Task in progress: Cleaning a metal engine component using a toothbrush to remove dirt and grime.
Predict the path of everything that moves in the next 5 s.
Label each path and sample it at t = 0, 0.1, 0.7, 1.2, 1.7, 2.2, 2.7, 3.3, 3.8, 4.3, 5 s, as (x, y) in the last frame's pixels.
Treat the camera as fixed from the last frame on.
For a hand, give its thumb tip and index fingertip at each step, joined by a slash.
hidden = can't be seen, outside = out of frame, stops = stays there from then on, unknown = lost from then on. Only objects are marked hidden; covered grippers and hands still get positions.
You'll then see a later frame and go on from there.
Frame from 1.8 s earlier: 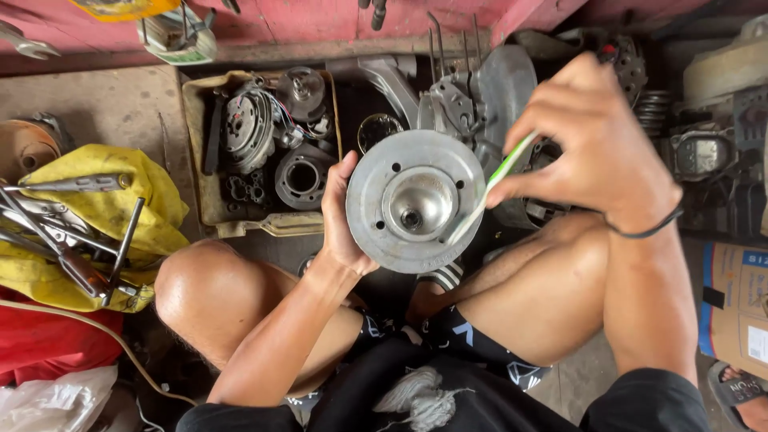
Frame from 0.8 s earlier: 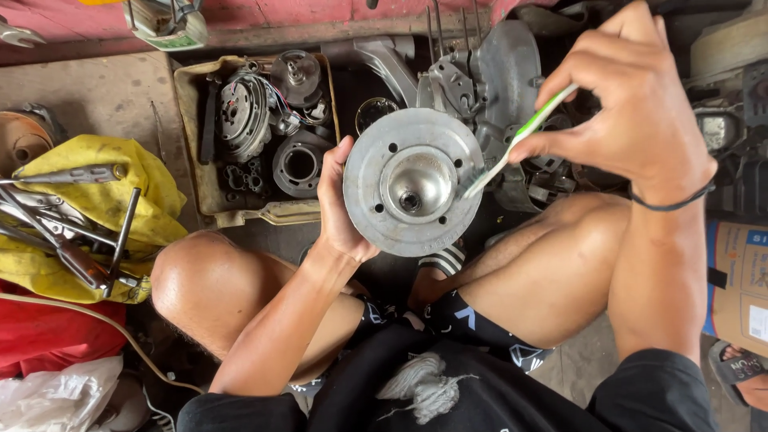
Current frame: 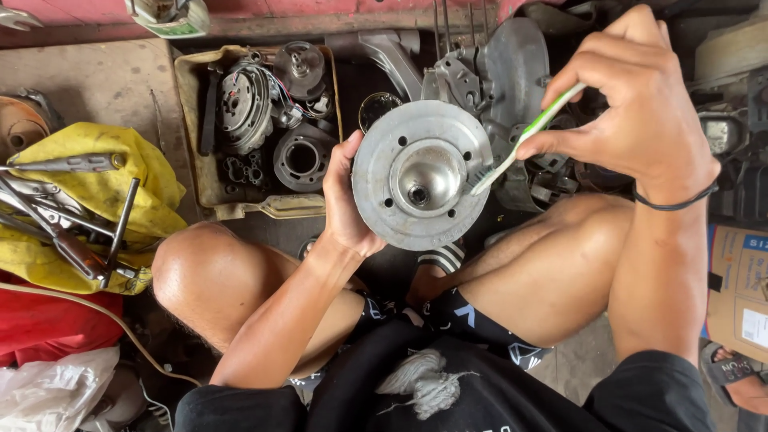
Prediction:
green and white toothbrush: (526, 136) (501, 161) (501, 162) (495, 169) (501, 168) (523, 146) (527, 139) (523, 142) (518, 146) (500, 161) (514, 149)
right hand: (517, 162)/(553, 105) (496, 188)/(523, 134) (497, 189)/(522, 135) (491, 197)/(520, 138) (494, 198)/(526, 135) (514, 174)/(549, 115) (519, 162)/(556, 109) (516, 167)/(555, 109) (509, 169)/(544, 115) (494, 191)/(526, 133) (507, 175)/(540, 119)

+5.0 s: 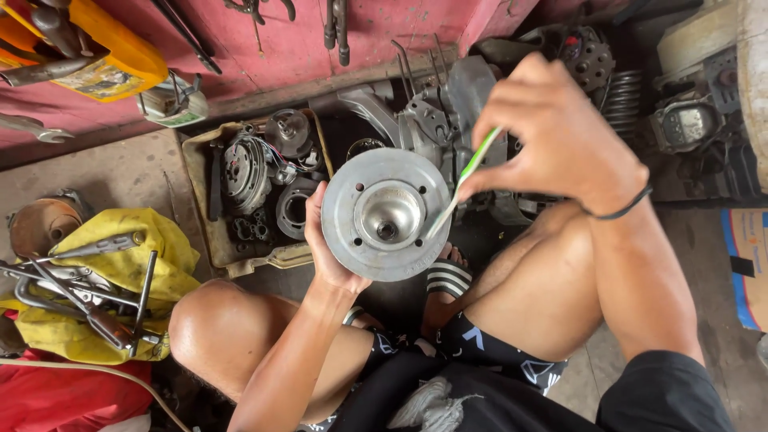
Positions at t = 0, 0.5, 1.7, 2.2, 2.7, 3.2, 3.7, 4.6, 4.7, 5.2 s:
round silver cylinder head: (386, 215) (387, 215) (389, 228) (393, 264) (407, 298) (413, 293) (395, 272) (399, 260) (398, 262) (405, 260)
green and white toothbrush: (463, 179) (473, 166) (461, 201) (484, 223) (506, 247) (515, 259) (485, 248) (500, 228) (488, 242) (497, 232)
left hand: (321, 186)/(373, 179) (321, 189)/(372, 178) (321, 204)/(375, 198) (320, 244)/(372, 229) (332, 272)/(387, 265) (330, 280)/(386, 267) (313, 267)/(367, 244) (320, 250)/(384, 228) (321, 250)/(380, 233) (330, 246)/(381, 231)
right hand: (461, 202)/(480, 149) (471, 189)/(495, 137) (460, 230)/(483, 171) (483, 247)/(513, 187) (499, 272)/(538, 212) (508, 285)/(556, 220) (479, 278)/(518, 218) (495, 249)/(534, 199) (487, 269)/(520, 210) (492, 254)/(529, 203)

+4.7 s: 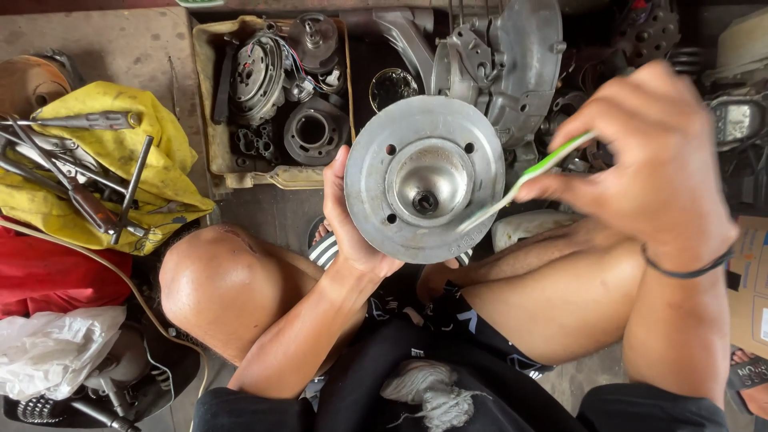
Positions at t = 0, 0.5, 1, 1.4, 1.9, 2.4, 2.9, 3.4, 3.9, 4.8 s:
round silver cylinder head: (424, 180) (430, 180) (429, 185) (425, 194) (427, 199) (427, 201) (430, 203) (433, 202) stops
green and white toothbrush: (526, 176) (539, 166) (536, 175) (509, 202) (525, 199) (543, 184) (535, 195) (518, 208) (521, 206) (533, 200)
left hand: (341, 151)/(411, 144) (351, 149)/(411, 143) (349, 153)/(405, 146) (348, 156)/(413, 151) (357, 151)/(418, 148) (353, 162)/(408, 154) (355, 162)/(415, 156) (358, 162)/(416, 160) stops
right hand: (520, 203)/(568, 147) (529, 187)/(582, 141) (530, 195)/(577, 142) (507, 229)/(546, 167) (520, 223)/(562, 165) (538, 205)/(584, 153) (538, 214)/(575, 163) (519, 231)/(552, 178) (521, 223)/(557, 177) (534, 220)/(567, 170)

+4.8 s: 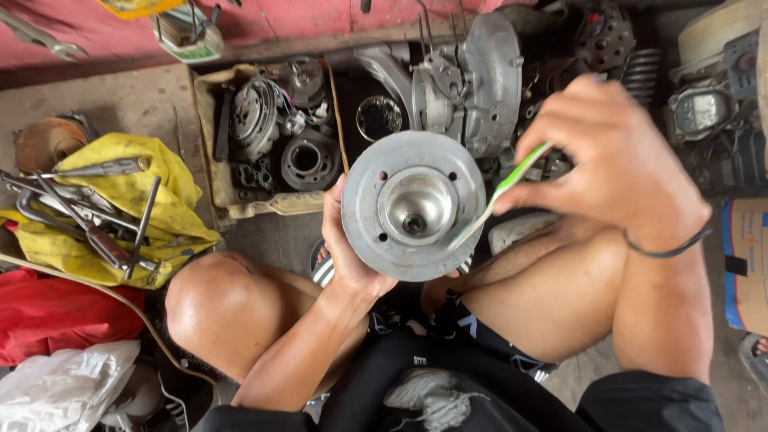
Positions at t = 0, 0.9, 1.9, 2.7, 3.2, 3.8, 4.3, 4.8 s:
round silver cylinder head: (414, 206) (415, 208) (417, 208) (407, 194) (399, 177) (393, 169) (380, 167) (382, 166)
green and white toothbrush: (498, 193) (510, 183) (493, 203) (504, 179) (496, 165) (479, 186) (484, 203) (478, 211)
left hand: (342, 177)/(391, 173) (346, 179)/(392, 177) (347, 178)/(394, 176) (333, 177)/(383, 165) (324, 172)/(365, 155) (318, 175)/(358, 150) (302, 185)/(335, 154) (304, 183)/(334, 154)
right hand: (500, 211)/(525, 163) (510, 203)/(539, 150) (495, 225)/(518, 168) (500, 198)/(542, 150) (506, 162)/(528, 137) (507, 185)/(507, 169) (506, 223)/(504, 198) (515, 228)/(507, 207)

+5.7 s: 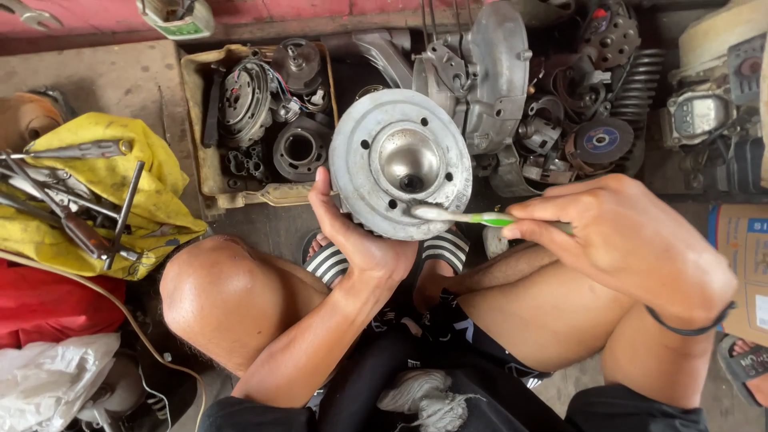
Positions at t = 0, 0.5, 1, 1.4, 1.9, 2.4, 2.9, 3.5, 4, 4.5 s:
round silver cylinder head: (401, 164) (396, 162) (400, 166) (397, 163) (399, 162) (402, 167) (400, 176) (410, 193) (414, 198) (425, 203)
green and white toothbrush: (486, 218) (466, 219) (459, 224) (480, 221) (461, 210) (509, 196) (501, 203) (503, 190) (528, 159) (519, 182)
left hand: (318, 176)/(356, 144) (314, 176)/(347, 149) (318, 170)/(358, 147) (315, 171)/(355, 144) (317, 167)/(351, 145) (317, 164)/(362, 142) (312, 168)/(365, 147) (326, 169)/(390, 157) (332, 170)/(398, 161) (350, 167)/(415, 162)
right hand: (515, 236)/(505, 211) (501, 247)/(519, 248) (489, 246)/(506, 249) (508, 240)/(501, 227) (488, 229)/(485, 208) (538, 206)/(529, 190) (527, 215)/(512, 195) (518, 196)/(522, 158) (527, 189)/(537, 138) (520, 213)/(553, 140)

